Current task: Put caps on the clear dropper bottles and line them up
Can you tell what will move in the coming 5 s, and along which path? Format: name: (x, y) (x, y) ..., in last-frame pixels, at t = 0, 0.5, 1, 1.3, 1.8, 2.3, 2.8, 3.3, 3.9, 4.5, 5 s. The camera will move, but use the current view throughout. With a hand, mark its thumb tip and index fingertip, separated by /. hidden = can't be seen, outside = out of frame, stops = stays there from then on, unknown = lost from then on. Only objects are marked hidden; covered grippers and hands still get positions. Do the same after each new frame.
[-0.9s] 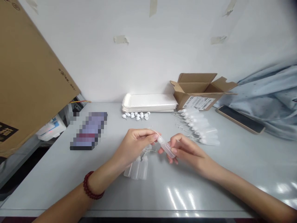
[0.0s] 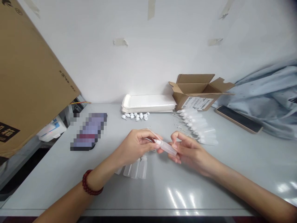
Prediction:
clear dropper bottle with white cap: (167, 147) (168, 147) (166, 149) (167, 144) (169, 144) (172, 143) (172, 145) (174, 145) (174, 146) (189, 117) (194, 114)
left hand: (162, 145)/(164, 143) (160, 142)/(161, 144) (158, 146)/(162, 149) (160, 144)/(160, 145) (165, 145)/(160, 155) (164, 141)/(165, 154) (165, 149)/(165, 152) (167, 143)/(167, 158) (166, 149)/(159, 164) (149, 132)/(152, 131) (125, 122)/(129, 120)
right hand: (172, 144)/(176, 145) (173, 144)/(178, 146) (172, 144)/(174, 143) (169, 148)/(168, 142) (172, 144)/(169, 145) (174, 145)/(171, 142) (174, 143)/(173, 145) (176, 148)/(172, 141) (177, 145)/(172, 145) (193, 118)/(188, 117) (202, 114)/(198, 112)

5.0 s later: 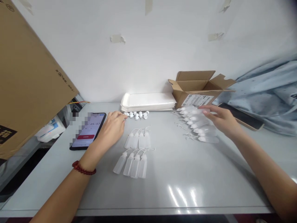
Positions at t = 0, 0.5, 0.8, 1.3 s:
right hand: (202, 111)/(198, 110) (202, 112)/(199, 110) (197, 114)/(194, 112) (162, 146)/(154, 140)

